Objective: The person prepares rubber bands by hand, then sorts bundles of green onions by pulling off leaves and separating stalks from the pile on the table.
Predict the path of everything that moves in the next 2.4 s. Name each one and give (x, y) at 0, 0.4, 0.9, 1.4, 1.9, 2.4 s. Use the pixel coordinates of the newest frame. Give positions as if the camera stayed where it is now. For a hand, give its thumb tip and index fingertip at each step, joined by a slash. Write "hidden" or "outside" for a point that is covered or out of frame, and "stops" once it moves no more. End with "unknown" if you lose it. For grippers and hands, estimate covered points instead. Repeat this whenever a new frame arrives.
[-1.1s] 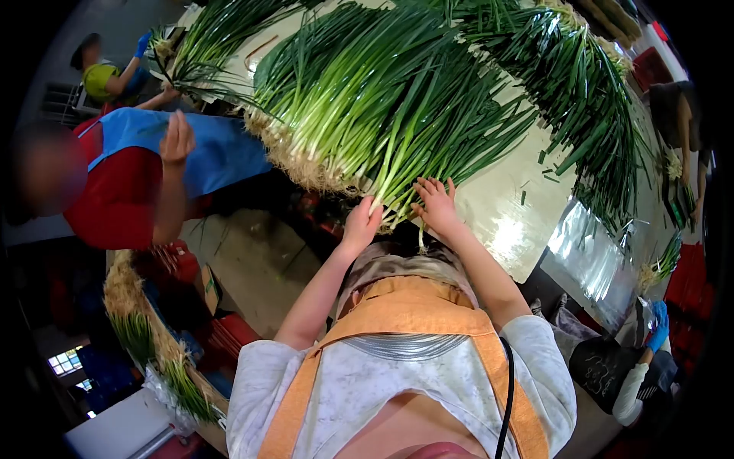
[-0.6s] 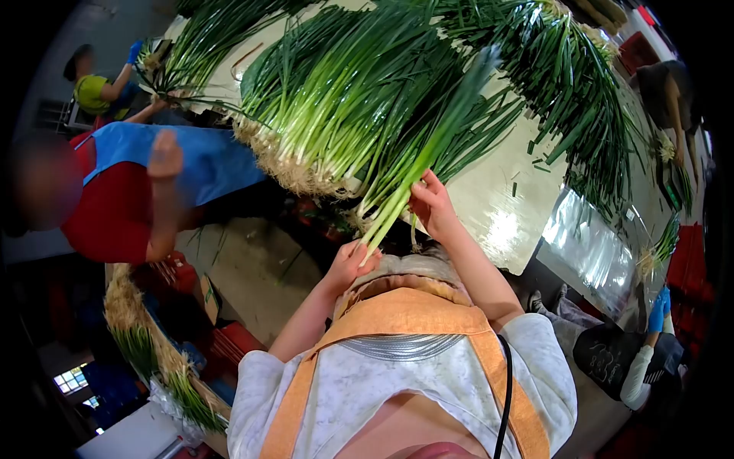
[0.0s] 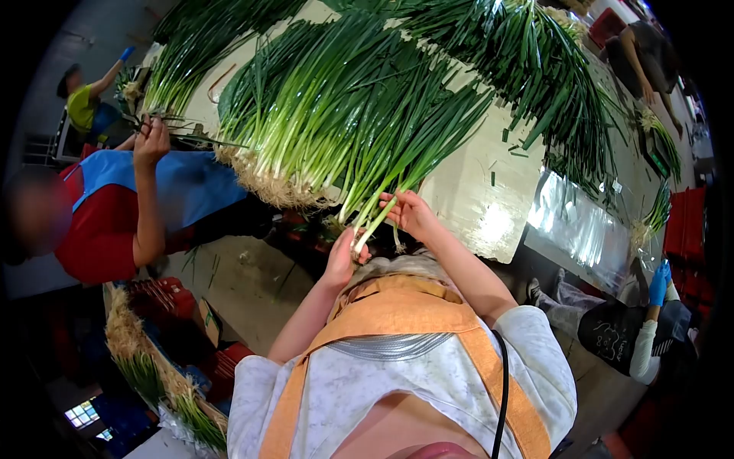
small bunch of green onions: (413, 174) (424, 172) (429, 172) (439, 167) (420, 173) (411, 180)
single green onion stalk: hidden hidden hidden (351, 131) (397, 162) (402, 172)
left hand: (353, 230)/(365, 233) (350, 261)/(344, 240) (347, 197)/(341, 189) (338, 176)/(337, 173) (380, 227)/(380, 226) (385, 251)/(375, 248)
right hand: (398, 191)/(398, 192) (401, 192)/(399, 187) (407, 205)/(406, 197) (413, 203)/(412, 196) (403, 190)/(397, 184) (400, 199)/(396, 196)

